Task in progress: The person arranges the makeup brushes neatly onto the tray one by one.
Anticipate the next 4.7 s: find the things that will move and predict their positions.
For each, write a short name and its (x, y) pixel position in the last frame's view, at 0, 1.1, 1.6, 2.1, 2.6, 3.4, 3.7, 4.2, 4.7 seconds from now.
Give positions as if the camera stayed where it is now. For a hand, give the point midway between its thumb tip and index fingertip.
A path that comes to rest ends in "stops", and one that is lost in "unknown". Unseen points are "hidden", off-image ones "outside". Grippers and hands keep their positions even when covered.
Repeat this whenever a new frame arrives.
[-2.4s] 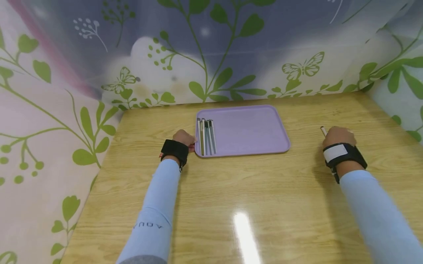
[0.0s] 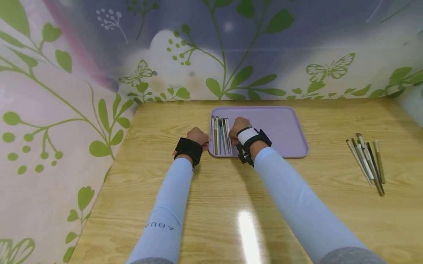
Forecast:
thin white dark-tipped makeup brush: (359, 163) (351, 146) (309, 126) (239, 134) (233, 135) stops
gray-green makeup brush: (361, 160) (361, 160) (361, 160) (361, 160) (361, 160) (361, 160) (361, 160) (361, 160) (364, 149)
right hand: (233, 136) (352, 153) (305, 133) (240, 130) (233, 134) (248, 128) (319, 138) (360, 159) (354, 158)

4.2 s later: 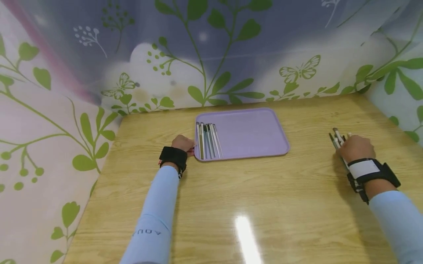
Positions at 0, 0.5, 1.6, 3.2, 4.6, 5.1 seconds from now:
gray-green makeup brush: (334, 142) (332, 141) (222, 131) (219, 140) stops
short white makeup brush: (338, 144) (338, 144) (338, 144) hidden (244, 129) (223, 135)
right hand: (335, 152) (330, 151) (224, 137) unknown

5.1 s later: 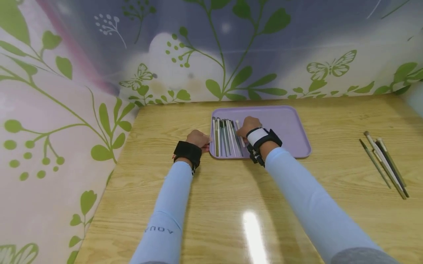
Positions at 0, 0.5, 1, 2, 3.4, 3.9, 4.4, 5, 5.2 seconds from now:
thin gray-green makeup brush: (375, 164) (375, 164) (375, 164) (371, 150) (240, 131) (243, 138) stops
thin bronze makeup brush: (389, 175) (389, 175) (389, 175) (389, 175) (389, 175) (389, 175) (373, 164) (338, 147) (288, 126)
right hand: (240, 134) (237, 135) (240, 134) (374, 162) (242, 140) (258, 136) (371, 169) (332, 152) (283, 131)

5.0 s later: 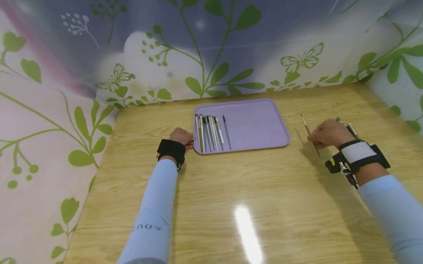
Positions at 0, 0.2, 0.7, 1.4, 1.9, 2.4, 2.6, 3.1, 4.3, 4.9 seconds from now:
thin bronze makeup brush: (310, 135) (264, 118) (228, 131) stops
silver brown-bristled makeup brush: (347, 135) (347, 135) (347, 135) (347, 135) (347, 135) (350, 133) (349, 132) (319, 124) (225, 129) (226, 129)
thin white makeup brush: (355, 147) (355, 147) (355, 147) (355, 147) (355, 147) (355, 147) (355, 147) (355, 147) (355, 147) (348, 127)
right hand: (307, 140) (263, 124) (229, 133) (225, 132) (283, 124) (351, 149) (349, 147) (310, 135) (232, 137) (339, 143)

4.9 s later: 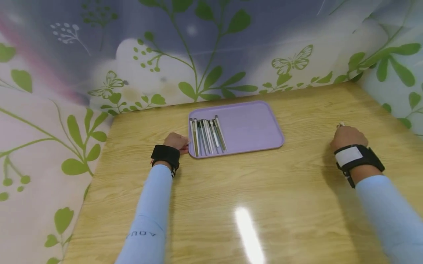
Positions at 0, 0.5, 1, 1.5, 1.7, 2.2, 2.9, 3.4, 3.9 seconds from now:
thin white makeup brush: (338, 127) (321, 132) (240, 126) (224, 134) stops
long black makeup brush: (341, 145) (341, 145) (341, 145) (341, 145) (341, 145) (343, 137) (343, 131) (284, 117) (228, 130)
right hand: (331, 143) (318, 143) (240, 130) (223, 135) (234, 131) (346, 143) (348, 145) (283, 124) (228, 133)

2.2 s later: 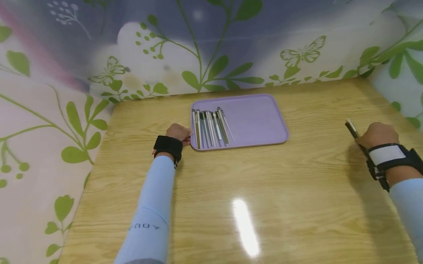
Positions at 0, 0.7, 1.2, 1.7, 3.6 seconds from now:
long black makeup brush: (356, 136) (353, 130) (293, 112) (233, 125) (232, 127)
gold makeup brush: (353, 127) (353, 127) (353, 127) (353, 127) (293, 99)
right hand: (353, 141) (355, 143) (289, 119) (232, 127) (282, 103)

